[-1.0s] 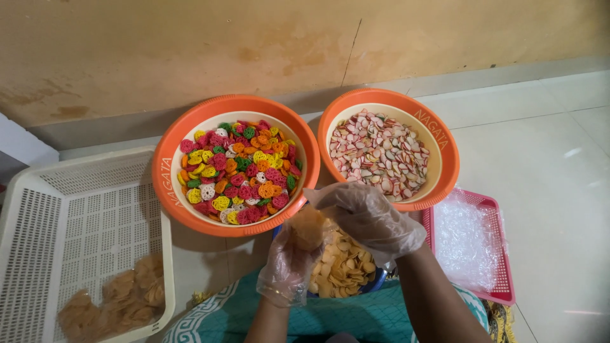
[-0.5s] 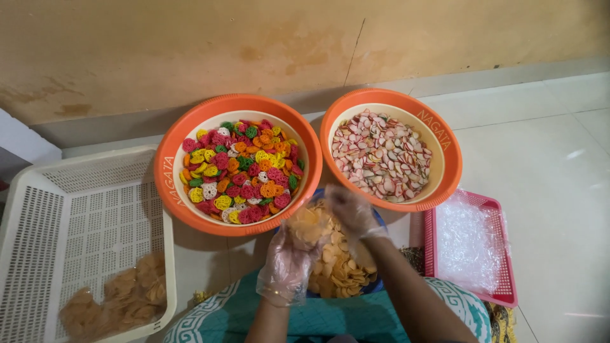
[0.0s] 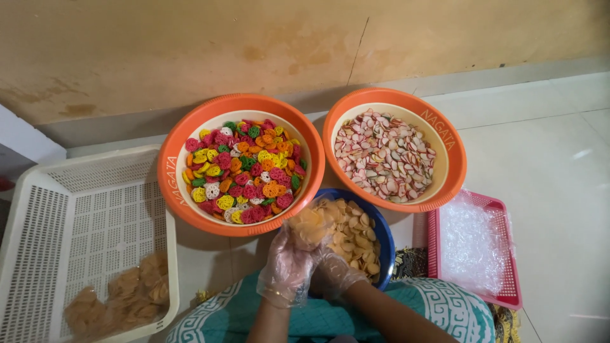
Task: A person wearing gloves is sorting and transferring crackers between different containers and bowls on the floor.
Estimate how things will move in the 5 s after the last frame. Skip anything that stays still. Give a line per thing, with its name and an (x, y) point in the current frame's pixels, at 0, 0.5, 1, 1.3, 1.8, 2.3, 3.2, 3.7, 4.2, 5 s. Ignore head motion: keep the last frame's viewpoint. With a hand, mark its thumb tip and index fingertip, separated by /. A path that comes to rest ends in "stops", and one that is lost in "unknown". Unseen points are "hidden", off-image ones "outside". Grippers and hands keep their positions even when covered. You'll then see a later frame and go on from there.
left hand: (284, 226)/(301, 214) (284, 227)/(300, 213) (286, 227)/(304, 213) (286, 226)/(305, 213) (291, 224)/(313, 213) (295, 227)/(312, 213) (297, 225)/(314, 216) (291, 225)/(310, 212) (284, 227)/(301, 208) (284, 224)/(304, 210)
right hand: (297, 262)/(298, 249) (331, 251)/(326, 249) (332, 250)/(329, 252) (335, 229)/(335, 234) (347, 201)/(341, 194) (328, 219)/(320, 212) (320, 207)/(307, 192) (340, 231)/(318, 215) (342, 203)/(352, 211) (334, 254)/(329, 262)

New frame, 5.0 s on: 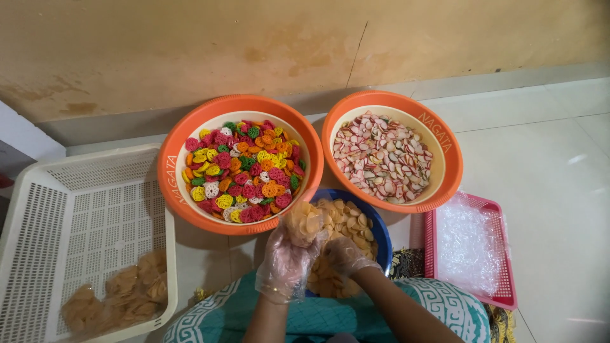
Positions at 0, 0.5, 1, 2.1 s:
right hand: (331, 254)/(326, 262) (334, 252)/(331, 258) (361, 185)/(363, 186) (336, 214)/(320, 181)

